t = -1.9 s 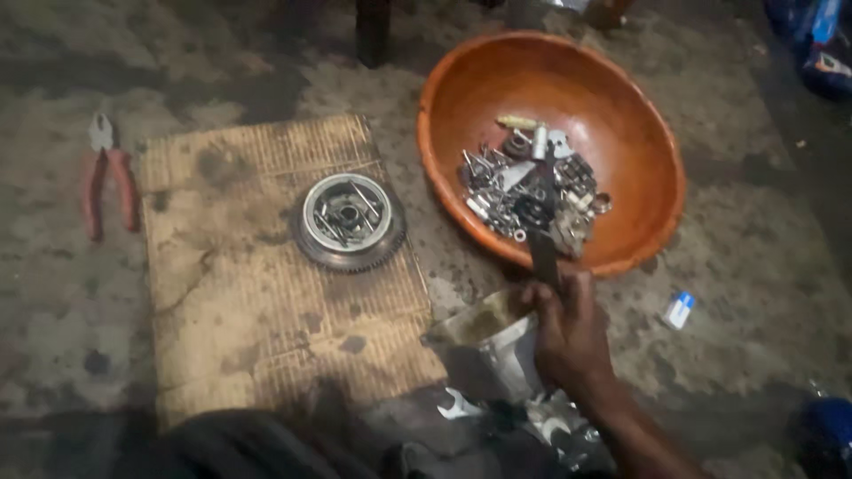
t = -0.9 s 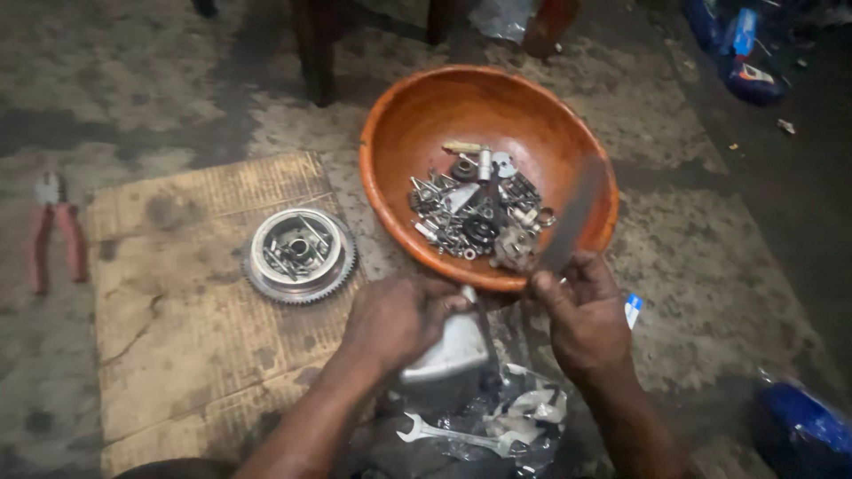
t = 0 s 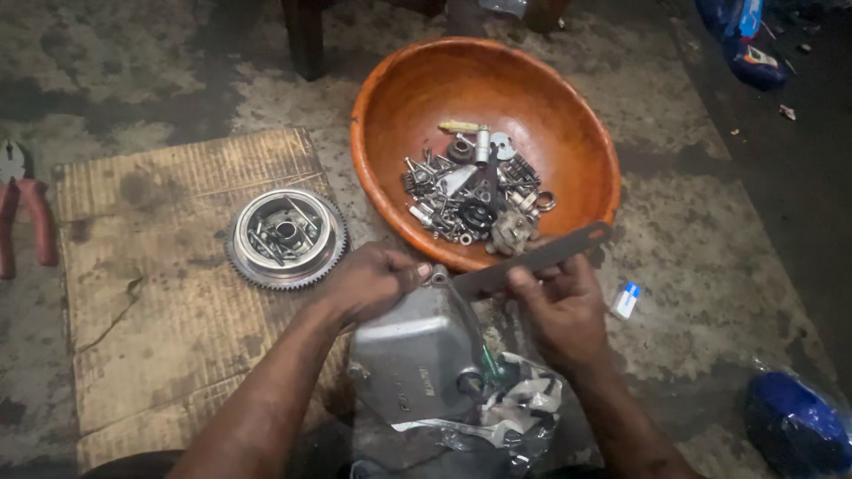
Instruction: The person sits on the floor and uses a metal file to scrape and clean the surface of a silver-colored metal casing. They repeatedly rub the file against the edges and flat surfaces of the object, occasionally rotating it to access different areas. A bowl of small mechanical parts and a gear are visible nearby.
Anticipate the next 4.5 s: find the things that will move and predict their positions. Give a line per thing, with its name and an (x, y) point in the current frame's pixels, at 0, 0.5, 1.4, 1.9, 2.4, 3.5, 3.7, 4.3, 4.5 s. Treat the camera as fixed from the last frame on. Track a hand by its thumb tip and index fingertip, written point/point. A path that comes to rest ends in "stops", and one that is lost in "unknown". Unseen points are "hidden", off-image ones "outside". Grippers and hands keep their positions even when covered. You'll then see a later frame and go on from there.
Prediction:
flat metal file blade: (532, 261) (528, 265) (534, 272) (551, 263) (523, 267) (465, 289) (440, 290) (456, 282) (441, 281)
left hand: (432, 271)/(423, 284) (430, 271)/(413, 292) (426, 272)/(411, 292) (424, 270)/(407, 289) (424, 271)/(407, 298) (410, 229)/(420, 279) (417, 229)/(424, 258) (389, 238)/(402, 280) (401, 231)/(413, 258)
right hand: (520, 276)/(533, 251) (513, 279)/(514, 265) (502, 289)/(497, 268) (511, 280)/(502, 265) (497, 286)/(493, 272) (498, 314)/(472, 287) (482, 314)/(454, 284) (494, 304)/(471, 278) (484, 305)/(459, 276)

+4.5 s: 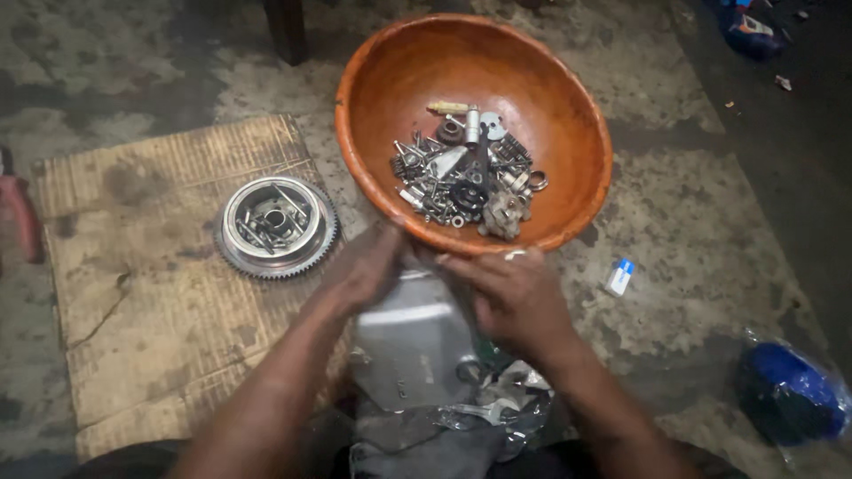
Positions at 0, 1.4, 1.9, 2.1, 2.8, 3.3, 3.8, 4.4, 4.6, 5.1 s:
silver metal casing: (414, 342) (421, 341) (414, 316) (424, 322) (436, 331) stops
flat metal file blade: (433, 265) (470, 266) (570, 214) (555, 231) (520, 276) (518, 285) (519, 284) (525, 273) (510, 297) (521, 264)
left hand: (391, 217)/(405, 244) (385, 223)/(398, 271) (401, 219)/(388, 256) (425, 261)/(416, 268) (435, 271)/(460, 258) (434, 272)/(457, 258) (429, 273)/(451, 256) (430, 271)/(448, 258) (427, 275)/(453, 257) (427, 274)/(446, 257)
right hand: (477, 287)/(451, 260) (483, 276)/(467, 263) (573, 237)/(564, 216) (541, 245)/(535, 226) (484, 268)/(485, 253) (480, 274)/(479, 261) (483, 271)/(481, 256) (492, 266)/(486, 255) (477, 277)/(471, 265) (490, 260)/(484, 248)

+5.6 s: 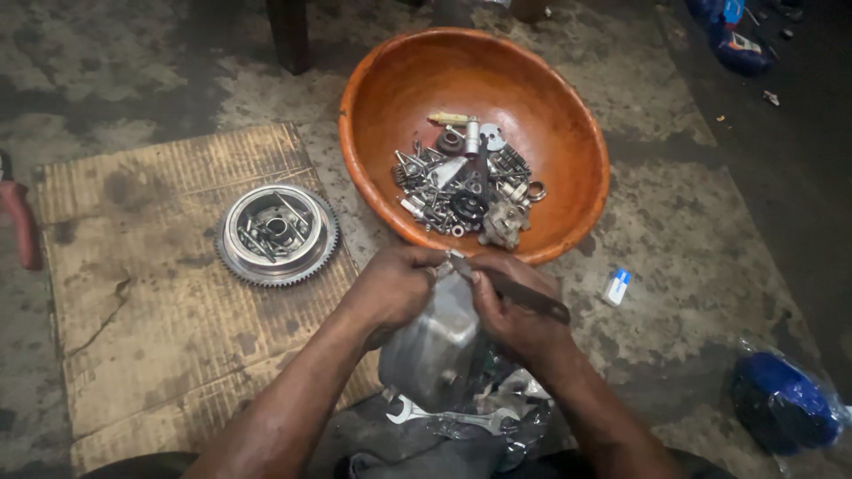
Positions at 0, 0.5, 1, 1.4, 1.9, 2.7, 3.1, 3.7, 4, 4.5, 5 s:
flat metal file blade: (513, 289) (507, 301) (509, 294) (525, 260) (530, 288) (527, 259) (529, 286) (527, 282) (528, 288) (530, 284) (524, 295)
right hand: (477, 277)/(474, 265) (475, 280)/(472, 266) (479, 278)/(475, 266) (492, 263)/(483, 255) (488, 279)/(485, 261) (494, 264)/(484, 256) (488, 280)/(485, 262) (487, 279)/(483, 266) (486, 281)/(482, 268) (482, 282)/(489, 258) (477, 283)/(478, 269)

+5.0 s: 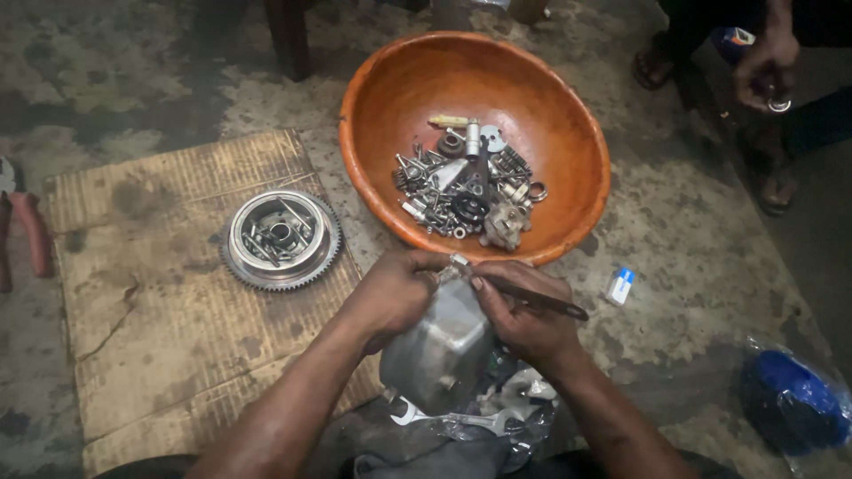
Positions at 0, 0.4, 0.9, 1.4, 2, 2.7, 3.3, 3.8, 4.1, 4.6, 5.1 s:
silver metal casing: (437, 339) (440, 344) (441, 342) (441, 345) (400, 327) (392, 320) (424, 326) (403, 342) (446, 359) (416, 341) (406, 325)
flat metal file blade: (524, 294) (527, 264) (528, 273) (529, 264) (504, 326) hidden hidden hidden hidden hidden hidden
gray cloth rag: (397, 446) (397, 446) (397, 446) (397, 446) (397, 446) (476, 440) (544, 298) (451, 312) (496, 263) (487, 292) (467, 343)
left hand: (433, 284)/(454, 266) (433, 289)/(453, 268) (430, 290)/(455, 271) (439, 291)/(458, 269) (400, 318)/(412, 304) (388, 266)/(395, 259) (416, 276)/(425, 270) (422, 272)/(431, 255) (447, 302)/(455, 274) (423, 290)/(417, 259) (410, 246)/(402, 257)
right hand: (477, 282)/(478, 269) (487, 273)/(482, 265) (481, 277)/(479, 266) (493, 276)/(477, 275) (524, 367)/(519, 354) (535, 432)/(490, 406) (523, 309)/(513, 270) (464, 310)/(459, 274) (517, 239)/(509, 224) (510, 268)/(494, 252) (455, 318)/(449, 302)

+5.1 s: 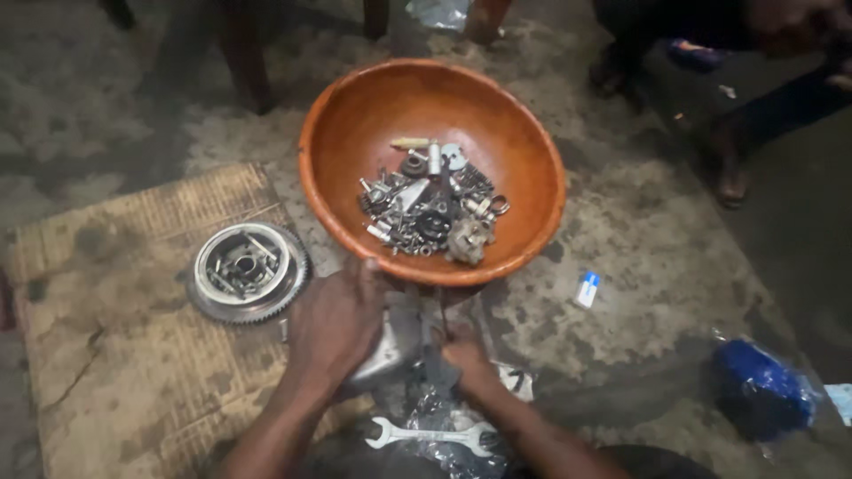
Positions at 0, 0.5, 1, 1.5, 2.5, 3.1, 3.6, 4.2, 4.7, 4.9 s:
silver metal casing: (379, 349) (390, 330) (395, 352) (389, 367) (393, 367) (397, 368) (412, 366) (399, 365) stops
flat metal file blade: hidden (445, 290) (466, 286) (453, 305) (456, 305) (497, 294) (476, 318) (460, 332) (459, 336) (469, 336)
gray cloth rag: (439, 362) (426, 407) stops
left hand: (377, 271)/(373, 281) (344, 252)/(343, 252) (402, 285)/(413, 288) (403, 289)/(411, 290) (411, 287)/(416, 283) (405, 289)/(411, 285) (403, 277)/(412, 287) (395, 265)/(405, 277) stops
right hand: (434, 337)/(428, 321) (458, 349)/(461, 282) (488, 306)/(467, 279) (451, 324)/(425, 319) (448, 323)/(427, 312) (496, 281)/(477, 269) (456, 317)/(469, 290) (424, 313)/(427, 295) stops

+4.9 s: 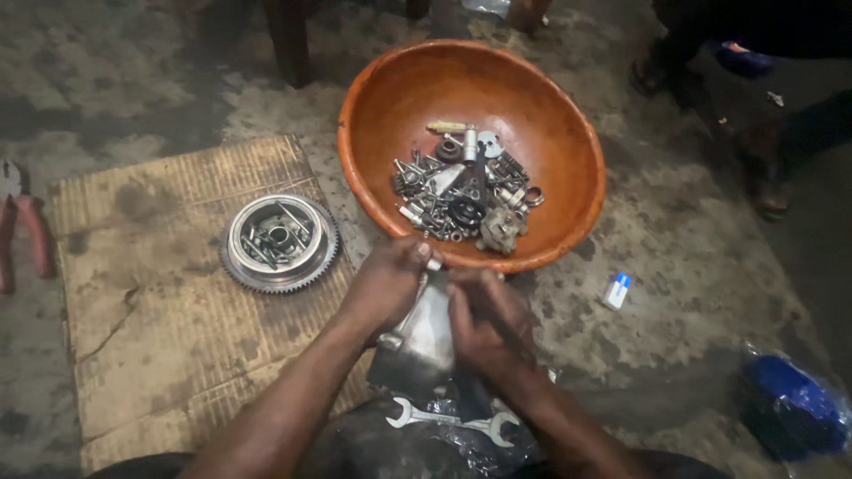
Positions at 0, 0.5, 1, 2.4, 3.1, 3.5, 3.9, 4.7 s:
flat metal file blade: (495, 319) (489, 325) (494, 332) (492, 324) (491, 328) (478, 335) (507, 287) hidden
right hand: (452, 288)/(454, 278) (449, 296)/(453, 287) (447, 300)/(448, 292) (448, 295)/(452, 287) (443, 307)/(446, 298) (440, 305)/(440, 300) (508, 293)/(492, 296) (474, 354)/(480, 318)

